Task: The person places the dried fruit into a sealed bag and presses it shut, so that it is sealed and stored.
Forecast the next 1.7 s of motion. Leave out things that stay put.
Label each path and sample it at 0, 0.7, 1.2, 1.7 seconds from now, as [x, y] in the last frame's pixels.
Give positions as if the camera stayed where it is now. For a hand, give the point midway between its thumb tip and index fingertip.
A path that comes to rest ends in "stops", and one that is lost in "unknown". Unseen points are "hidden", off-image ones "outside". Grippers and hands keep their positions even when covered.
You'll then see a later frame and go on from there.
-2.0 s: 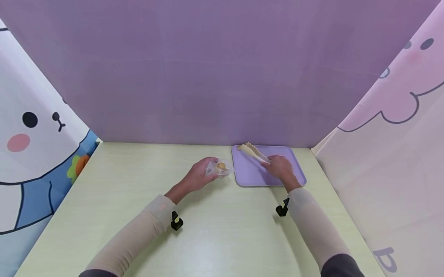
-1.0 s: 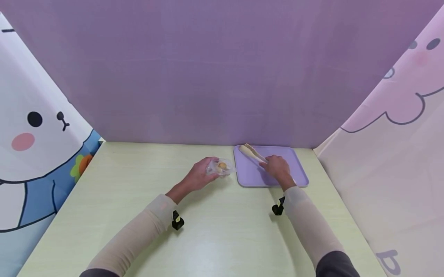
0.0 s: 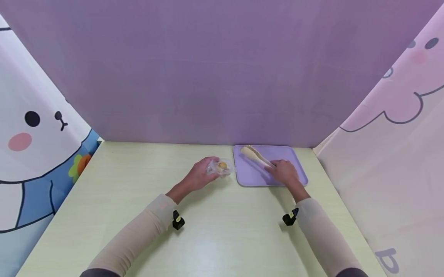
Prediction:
beige kitchen tongs: [264, 160] [262, 164] [254, 164] [249, 165]
piece of dried fruit: [245, 148] [242, 151] [228, 155] [220, 160]
right hand: [266, 164] [266, 170] [262, 170] [256, 171]

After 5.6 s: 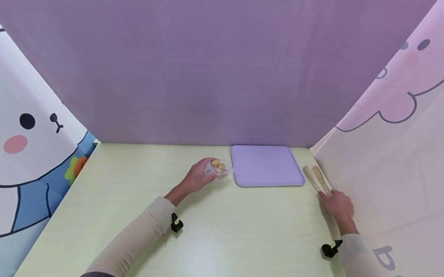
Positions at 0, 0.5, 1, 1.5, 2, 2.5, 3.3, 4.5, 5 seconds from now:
right hand: [325, 193] [324, 197] [324, 199] [322, 183] [294, 172] [257, 170] [228, 172] [221, 174] [224, 171]

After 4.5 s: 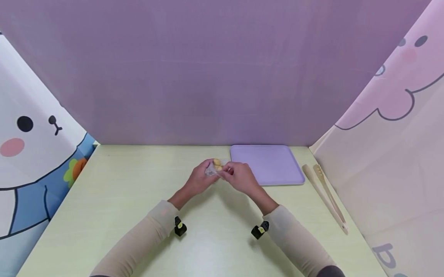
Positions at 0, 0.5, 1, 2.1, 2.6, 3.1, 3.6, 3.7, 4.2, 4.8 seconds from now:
clear zip bag with dried fruit: [216, 168] [216, 169] [222, 168] [228, 170] [229, 169] [228, 164] [230, 161] [231, 161] [235, 161] [234, 164]
left hand: [216, 168] [218, 169] [218, 170] [216, 182] [216, 180] [209, 181] [209, 184] [210, 183] [213, 170] [217, 157]
right hand: [219, 174] [223, 171] [229, 166] [236, 159] [238, 157] [246, 149] [249, 144] [249, 144] [245, 146] [244, 150]

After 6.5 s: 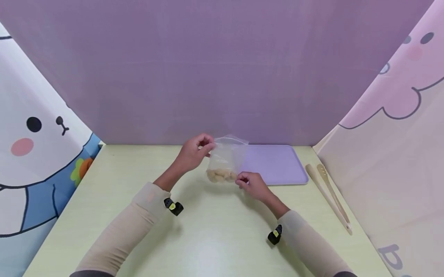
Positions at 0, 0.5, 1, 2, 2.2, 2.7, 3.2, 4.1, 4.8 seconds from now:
clear zip bag with dried fruit: [225, 159] [223, 163] [219, 163] [226, 166] [229, 166] [230, 166] [226, 166] [229, 170] [229, 172]
left hand: [213, 145] [206, 145] [209, 147] [210, 152] [211, 151] [211, 154] [212, 154] [219, 158] [221, 159]
right hand: [235, 183] [237, 187] [243, 167] [243, 154] [244, 153] [245, 152] [243, 154] [240, 157] [236, 158]

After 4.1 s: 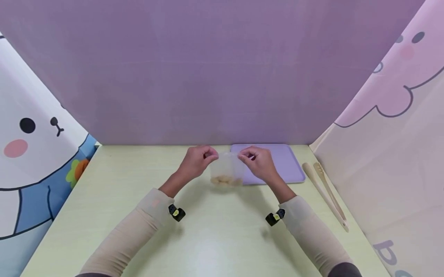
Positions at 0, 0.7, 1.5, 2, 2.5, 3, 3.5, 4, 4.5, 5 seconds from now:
left hand: [216, 158] [219, 159] [223, 160] [225, 160] [227, 161] [226, 160] [219, 158] stops
right hand: [237, 156] [233, 157] [234, 157] [230, 159] [230, 160] [228, 159] [234, 157] [232, 157] [223, 156] [228, 158]

